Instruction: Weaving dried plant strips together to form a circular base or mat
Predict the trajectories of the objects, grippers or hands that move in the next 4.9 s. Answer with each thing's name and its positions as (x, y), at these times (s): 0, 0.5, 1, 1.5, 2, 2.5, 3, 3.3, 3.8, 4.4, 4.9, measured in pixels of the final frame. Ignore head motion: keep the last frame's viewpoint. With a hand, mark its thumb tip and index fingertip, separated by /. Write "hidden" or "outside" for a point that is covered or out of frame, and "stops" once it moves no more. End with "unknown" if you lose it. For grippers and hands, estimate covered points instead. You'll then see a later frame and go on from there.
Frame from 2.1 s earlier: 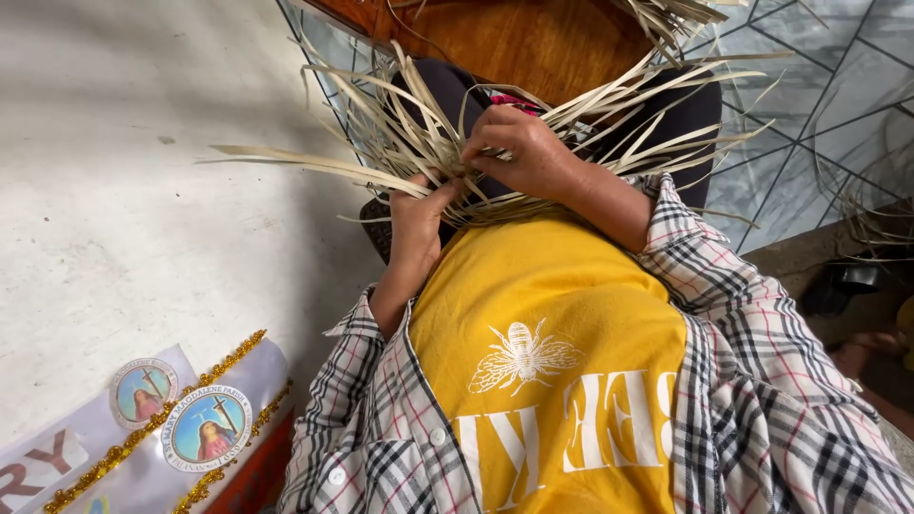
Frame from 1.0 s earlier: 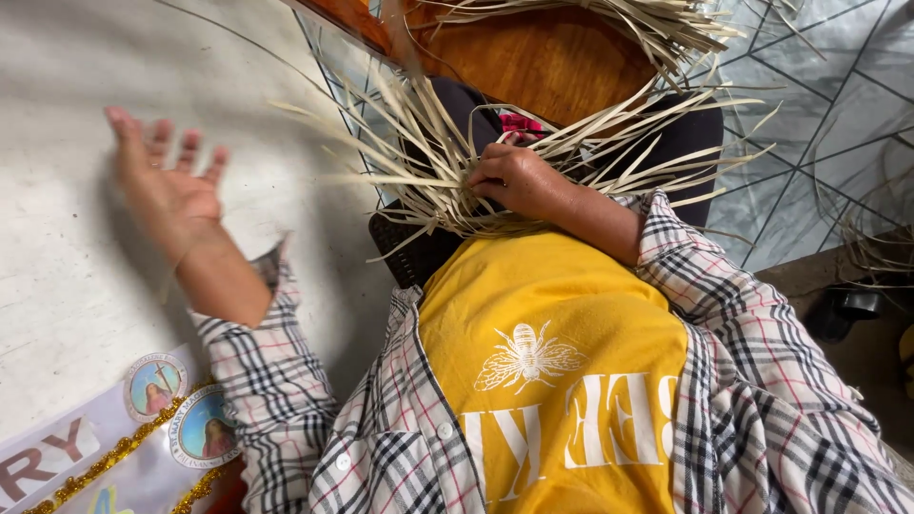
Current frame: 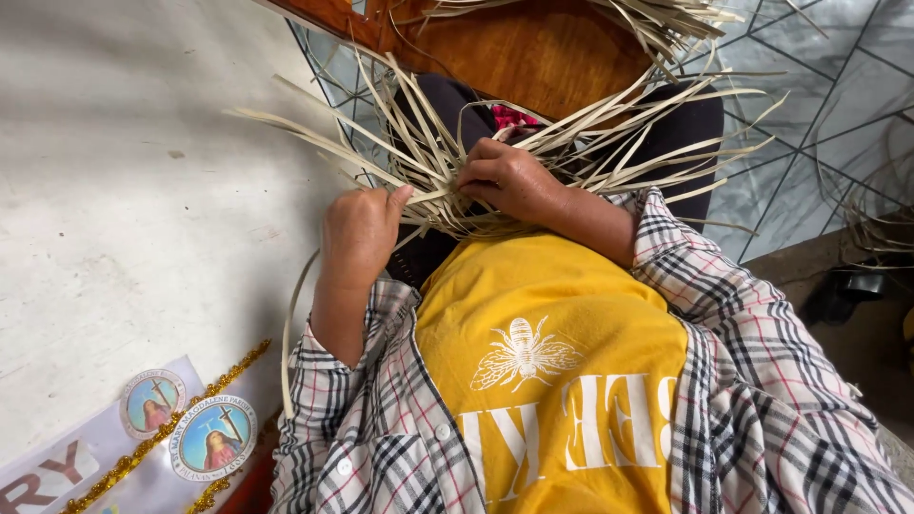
partly woven mat of dried plant strips: (450, 193) (457, 181) (459, 189) (464, 193) (458, 191) (456, 192) (458, 191) (456, 181) (456, 188) (472, 184) (454, 198)
left hand: (413, 192)/(382, 220) (439, 192)/(434, 210) (448, 199)/(444, 210) (464, 203)/(461, 193) (471, 188)/(460, 205) (464, 204)/(461, 201) (469, 187)/(451, 206) (452, 176)/(445, 202) (459, 196)/(441, 184) (472, 183)/(464, 156) (455, 200)/(460, 175)
right hand: (460, 188)/(459, 183) (462, 148)/(461, 144) (453, 163)/(456, 157) (479, 194)/(477, 189) (471, 202)/(470, 195) (468, 188)/(471, 186) (474, 194)/(479, 197) (469, 187)/(474, 185) (470, 209)/(469, 209) (775, 219)/(762, 217) (468, 184)/(450, 182)

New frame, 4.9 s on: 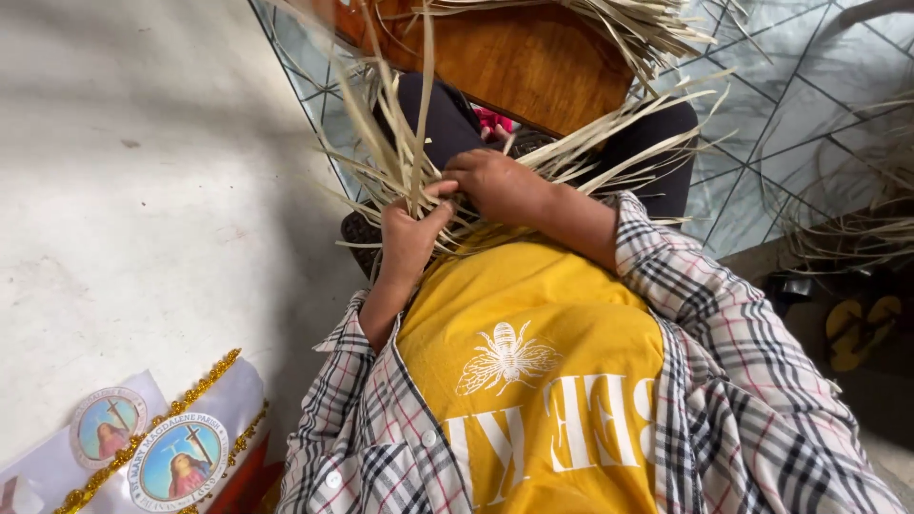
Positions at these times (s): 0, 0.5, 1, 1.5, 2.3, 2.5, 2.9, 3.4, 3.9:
partly woven mat of dried plant strips: (446, 200) (455, 201) (432, 198) (430, 203) (428, 206) (424, 200) (427, 194) (439, 189) (435, 205)
left hand: (449, 203)/(455, 177) (445, 193)/(433, 156) (418, 205)/(383, 166) (421, 217)/(402, 180) (444, 206)/(438, 215) (441, 208)/(442, 213) (444, 201)/(438, 218) (443, 199)/(447, 198) (436, 213)/(427, 202)
right hand: (458, 186)/(439, 183) (505, 190)/(500, 180) (439, 165)/(425, 159) (436, 183)/(437, 191) (431, 186)/(424, 178) (440, 186)/(424, 188) (451, 172)/(444, 182) (461, 101)/(459, 104) (452, 199)/(426, 169)

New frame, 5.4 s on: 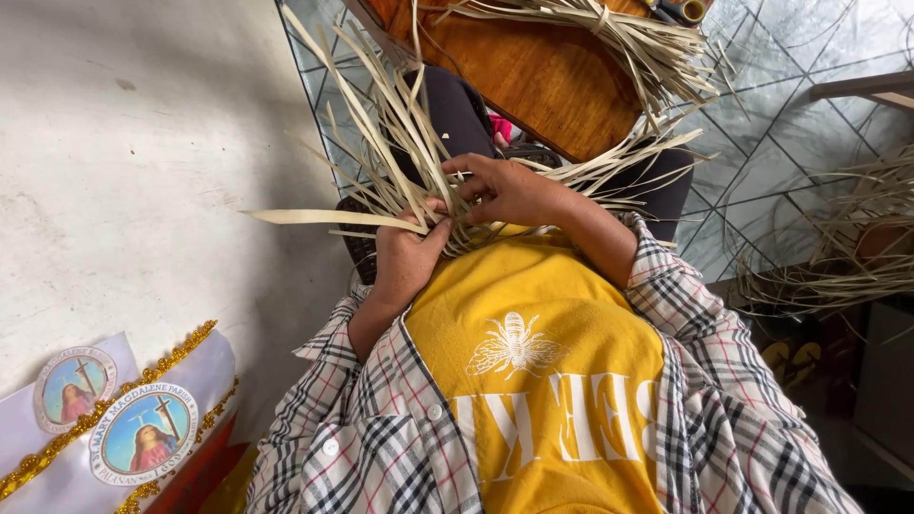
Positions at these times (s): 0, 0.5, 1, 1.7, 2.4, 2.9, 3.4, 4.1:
partly woven mat of dried plant strips: (453, 208) (444, 197) (448, 192) (447, 190) stops
left hand: (451, 215)/(447, 199) (428, 214)/(425, 226) (437, 204)/(436, 208) (438, 221)/(435, 221) (444, 221)/(438, 212) (436, 217)/(431, 216) (444, 211)/(434, 209) (447, 208)/(445, 208)
right hand: (469, 215)/(437, 170) (460, 196)/(448, 156) (449, 190)/(450, 181) (451, 160)/(448, 142) (464, 215)/(441, 133) (451, 214)/(441, 132) (455, 212)/(447, 136) (466, 190)/(467, 186)

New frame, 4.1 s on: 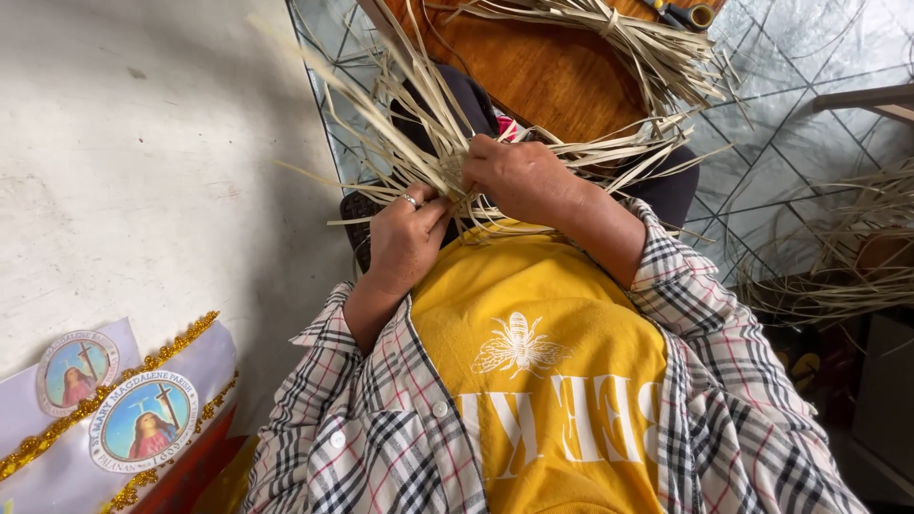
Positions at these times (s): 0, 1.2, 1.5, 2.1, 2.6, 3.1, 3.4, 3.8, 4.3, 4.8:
left hand: (452, 204)/(450, 204) (442, 190)/(448, 193) (439, 190)/(451, 199) (447, 189)/(434, 186) (461, 189)/(445, 192) (455, 184)/(454, 186) (454, 176)/(456, 177) (458, 175)/(461, 176) (454, 186)/(458, 182) (458, 198)/(464, 199)
right hand: (472, 186)/(473, 182) (455, 217)/(455, 208) (458, 216)/(457, 216) (457, 190)/(439, 159) (462, 190)/(448, 163) (463, 205)/(479, 209) (463, 205)/(466, 197) (472, 204)/(469, 195) (463, 178)/(470, 175) (468, 182)/(468, 192)

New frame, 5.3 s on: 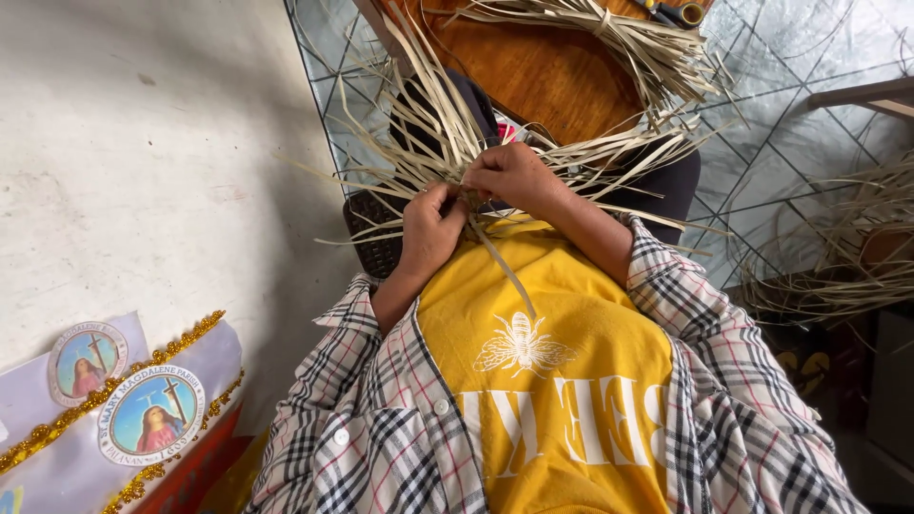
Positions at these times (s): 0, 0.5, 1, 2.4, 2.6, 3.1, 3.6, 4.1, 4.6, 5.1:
left hand: (464, 197)/(466, 200) (458, 193)/(457, 204) (465, 195)/(468, 199) (461, 187)/(468, 181) (463, 184)/(466, 184) (479, 196)/(480, 186) (481, 189)/(482, 192) (482, 194)/(471, 196) (472, 183)/(476, 183) (466, 178)/(479, 176)
right hand: (469, 177)/(467, 187) (469, 187)/(473, 171) (460, 181)/(465, 171) (481, 206)/(492, 219) (479, 206)/(483, 210) (478, 173)/(484, 185) (477, 172)/(487, 181) (469, 170)/(474, 167) (497, 213)/(497, 209) (490, 212)/(501, 191)

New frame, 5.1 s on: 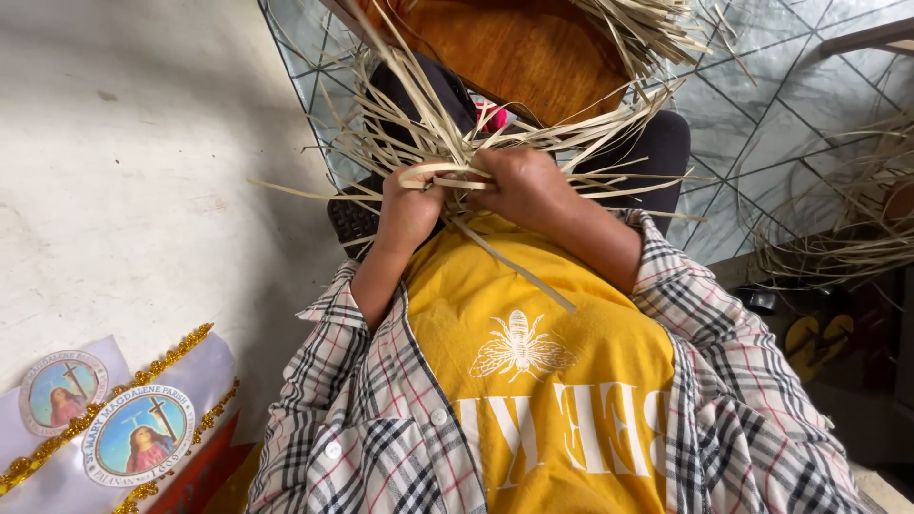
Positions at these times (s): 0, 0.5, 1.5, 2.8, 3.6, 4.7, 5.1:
left hand: (446, 168)/(459, 164) (451, 168)/(461, 162) (465, 180)/(466, 175) (468, 179)/(464, 193) (476, 189)/(472, 183) (460, 176)/(475, 185) (470, 190)/(461, 209)
right hand: (474, 202)/(484, 179) (471, 195)/(484, 182) (465, 170)/(460, 178) (476, 163)/(487, 152) (455, 183)/(469, 168) (478, 189)/(494, 174) (454, 182)/(463, 167)

